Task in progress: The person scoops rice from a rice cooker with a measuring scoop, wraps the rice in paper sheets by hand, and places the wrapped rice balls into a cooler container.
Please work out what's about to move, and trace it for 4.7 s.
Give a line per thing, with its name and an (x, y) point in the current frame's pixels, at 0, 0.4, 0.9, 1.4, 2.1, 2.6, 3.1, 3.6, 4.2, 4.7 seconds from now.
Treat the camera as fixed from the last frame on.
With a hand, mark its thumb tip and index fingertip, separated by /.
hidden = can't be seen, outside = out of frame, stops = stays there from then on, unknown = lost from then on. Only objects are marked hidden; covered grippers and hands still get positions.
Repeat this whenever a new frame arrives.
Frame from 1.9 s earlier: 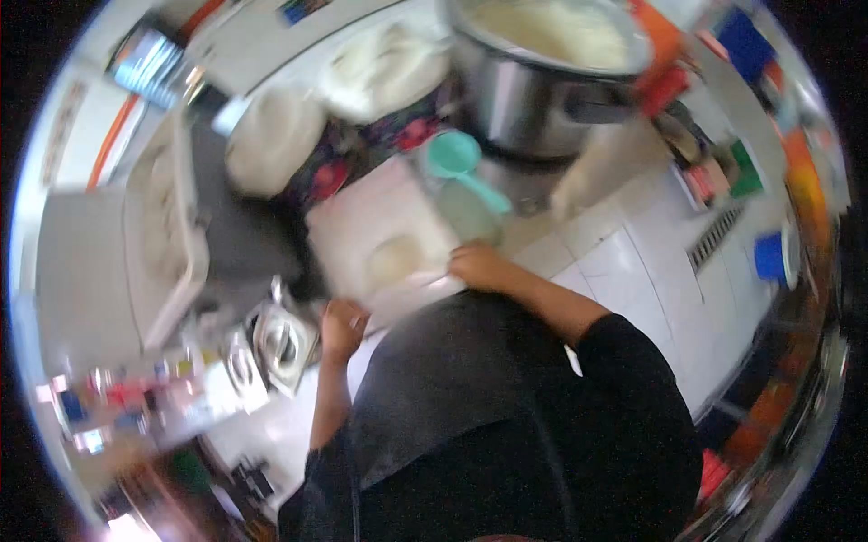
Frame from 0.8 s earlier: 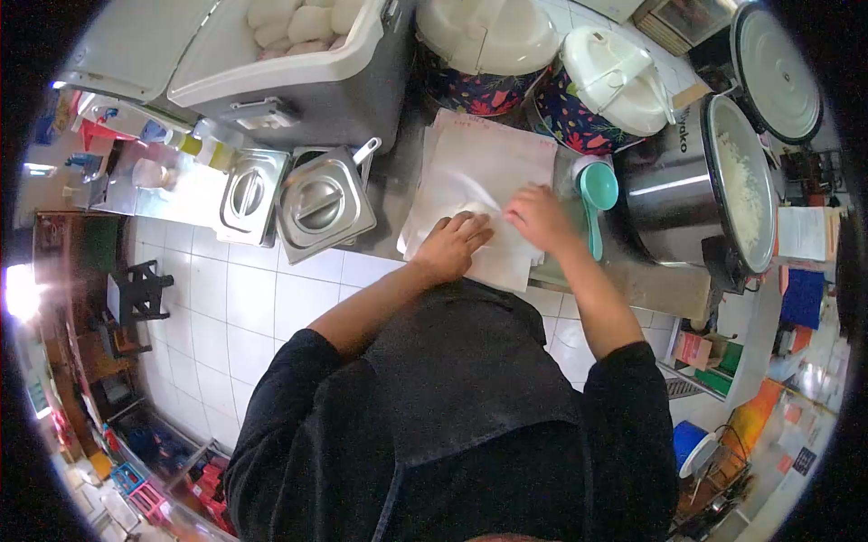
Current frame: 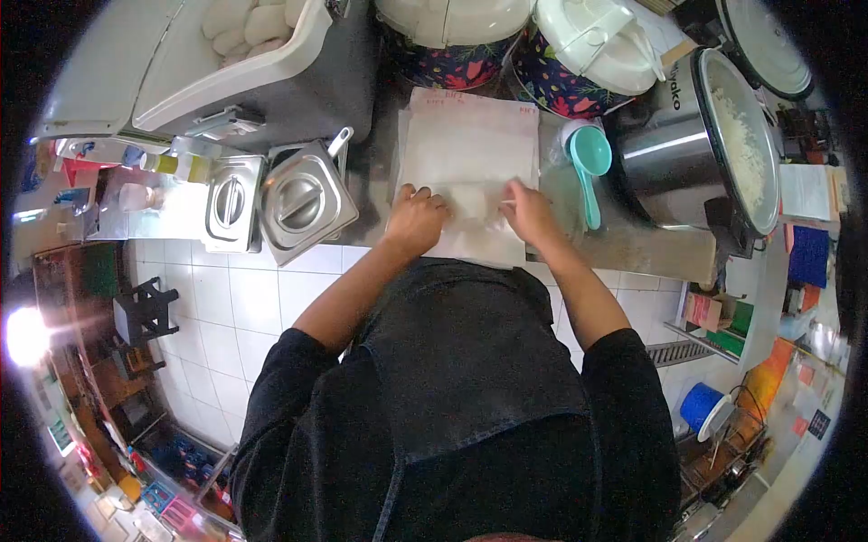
paper wrapper with rice ball: (469, 205) (466, 204) (470, 204) (476, 199) (591, 222) (276, 111) outside outside stops
left hand: (437, 220)/(440, 219) (441, 207)/(434, 202) (441, 224)/(441, 221) (464, 214)/(468, 185) (595, 286)/(628, 258) (248, 198)/(245, 175) (174, 71)/(159, 57) (178, 73)/(160, 58) (182, 70)/(169, 57) (241, 48)/(230, 32)
right hand: (502, 205)/(505, 198) (496, 213)/(494, 207) (497, 201)/(497, 201) (489, 198)/(490, 187) (551, 195)/(517, 161) (274, 135)/(278, 75) outside outside outside (583, 192)/(594, 180)

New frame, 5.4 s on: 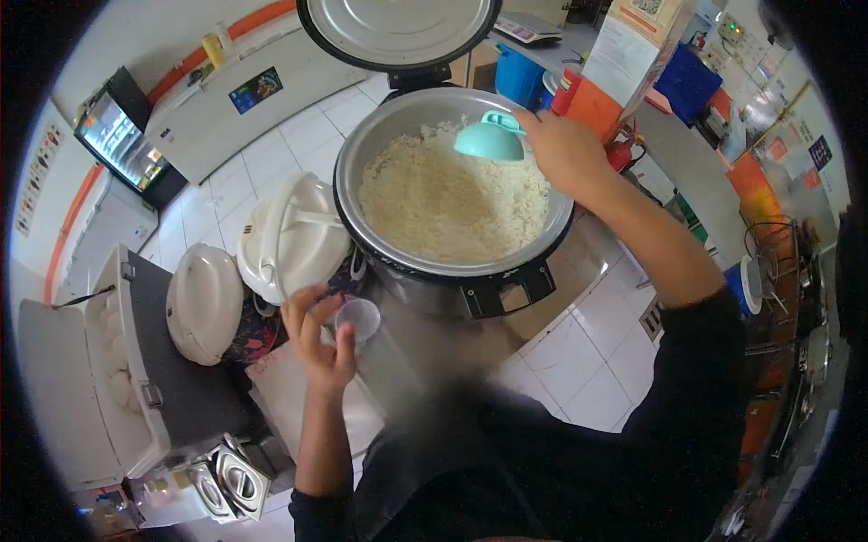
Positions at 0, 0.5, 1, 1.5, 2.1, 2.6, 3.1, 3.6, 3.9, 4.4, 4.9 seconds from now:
teal measuring scoop: (491, 140) (493, 198) (451, 238) (453, 209) (439, 236) (372, 319) (299, 411) (306, 416) (297, 413) (356, 327) (367, 337)
left hand: (350, 324)/(333, 301) (456, 297)/(412, 250) (457, 293)/(411, 250) (454, 293)/(410, 256) (454, 292)/(409, 255) (317, 410)/(288, 390) (326, 446)/(285, 423) unknown
right hand: (532, 138)/(524, 116) (526, 189)/(519, 180) (488, 228)/(474, 219) (492, 206)/(476, 199) (479, 230)/(465, 218) (405, 350)/(403, 350) (319, 419)/(291, 405) (315, 427)/(294, 410) (303, 425)/(285, 397) (362, 341)/(366, 318) (376, 437)/(366, 426)

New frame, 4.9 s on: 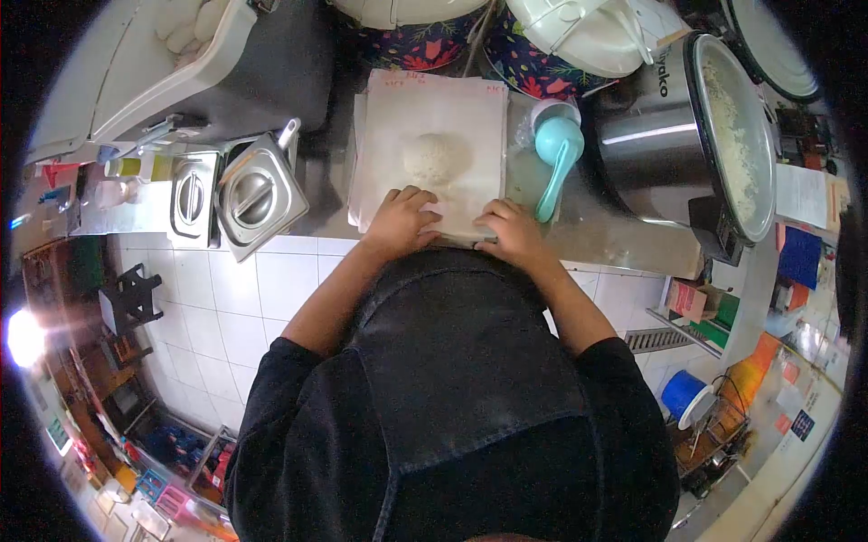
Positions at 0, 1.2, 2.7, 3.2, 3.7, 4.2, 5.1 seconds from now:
left hand: (434, 238)/(439, 218) (429, 225)/(428, 223) (458, 219)/(456, 210) (475, 227)/(479, 211) (472, 209)/(472, 204) (411, 209)/(412, 201) (375, 177)/(372, 176)
right hand: (481, 241)/(480, 222) (485, 231)/(490, 226) (491, 190)/(497, 183) (490, 189)/(500, 185) (494, 195)/(508, 174) (500, 208)/(497, 199) (488, 169)/(492, 165)

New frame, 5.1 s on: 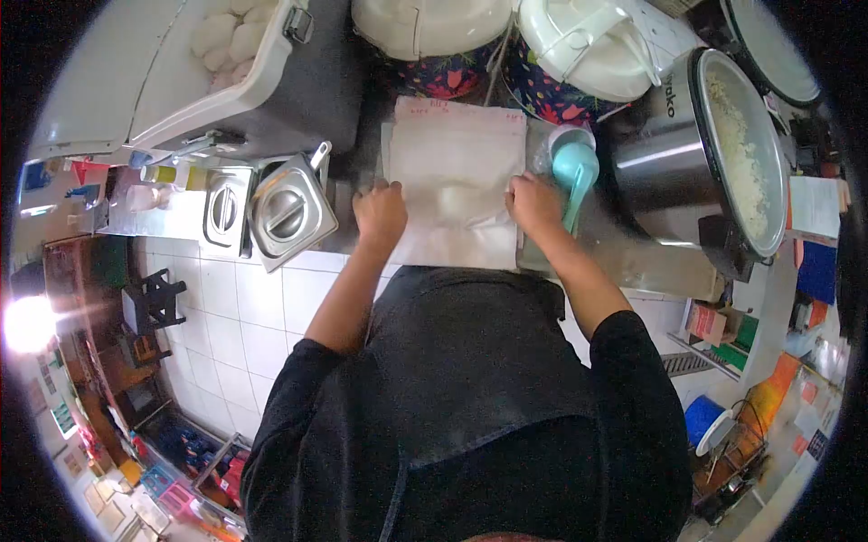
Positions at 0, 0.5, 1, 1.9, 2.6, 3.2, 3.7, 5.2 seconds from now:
paper wrapper with rice ball: (457, 198) (448, 197) (456, 206) (456, 207) (432, 195) (381, 238) (204, 151) (239, 21)
left hand: (401, 199)/(398, 198) (444, 234)/(461, 213) (446, 223)/(458, 202) (430, 199)/(418, 188) (407, 214)/(407, 196) (368, 263)/(371, 180) (159, 172)/(136, 171) (147, 97)/(126, 83)
right hand: (508, 194)/(512, 189) (466, 153)/(467, 148) (473, 216)/(473, 213) (461, 216)/(465, 203) (467, 186)/(469, 186) (371, 227)/(340, 197) (161, 177)/(154, 112) (195, 67)/(197, 41)

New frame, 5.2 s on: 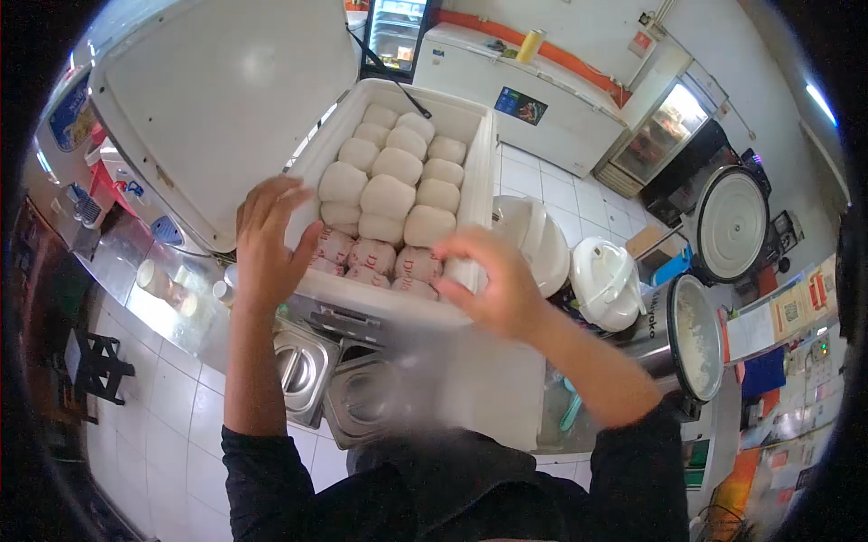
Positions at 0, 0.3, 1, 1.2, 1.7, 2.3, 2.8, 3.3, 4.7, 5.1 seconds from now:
teal measuring scoop: (572, 401) (572, 401) (582, 378) (580, 378) (596, 389) (619, 393) (742, 387) (707, 325) (680, 370) (705, 348)
left hand: (319, 238)/(308, 200) outside outside/(646, 541) outside/(666, 536) outside/(668, 535) outside/(676, 527) outside/(682, 519) (655, 377)/(649, 382) (694, 358)/(682, 322) (681, 370)/(675, 332)
right hand: (444, 280)/(446, 250) (557, 358)/(564, 351) (571, 404)/(594, 384) (575, 404)/(593, 385) (601, 420)/(610, 397) (621, 426)/(636, 401) (729, 394)/(744, 382) (717, 339)/(720, 326) (697, 376)/(691, 359) (710, 365)/(705, 364)

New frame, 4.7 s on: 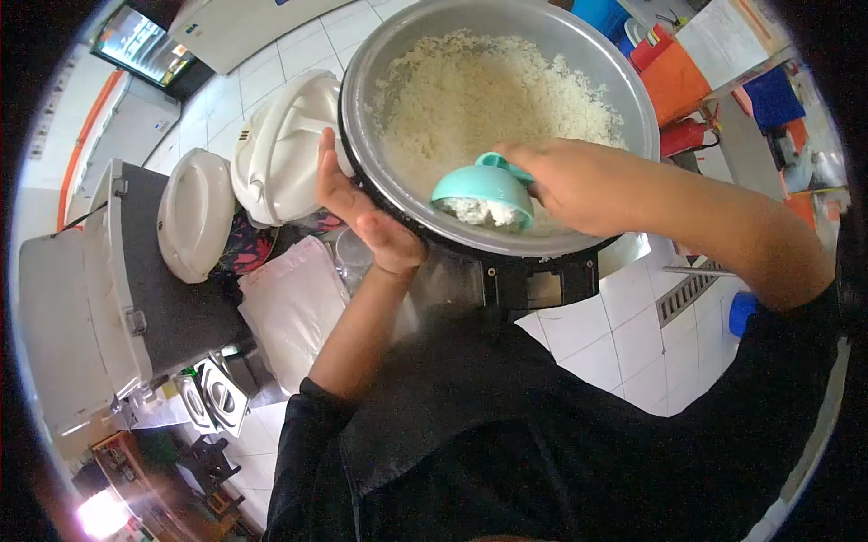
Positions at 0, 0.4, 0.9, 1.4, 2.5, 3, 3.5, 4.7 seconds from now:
teal measuring scoop: (483, 194) (542, 109) (325, 337) (282, 344) (517, 435) (540, 293) stops
paper wrapper with rice ball: (296, 309) (296, 309) (296, 309) (296, 309) (296, 309) (305, 324) (301, 329) (318, 326)
left hand: (368, 218)/(326, 144) (371, 254)/(324, 175) (291, 372)/(263, 345) (304, 374)/(274, 331) (325, 393)/(318, 378) (318, 387)/(317, 383) (304, 379)/(299, 378) (309, 371)/(307, 353)
right hand: (538, 192)/(509, 154) (582, 142)/(573, 142) (356, 361)/(346, 336) (298, 355)/(279, 339) (539, 438)/(601, 446) (551, 332)/(595, 341) (333, 365)/(328, 356) (295, 301)/(286, 289)

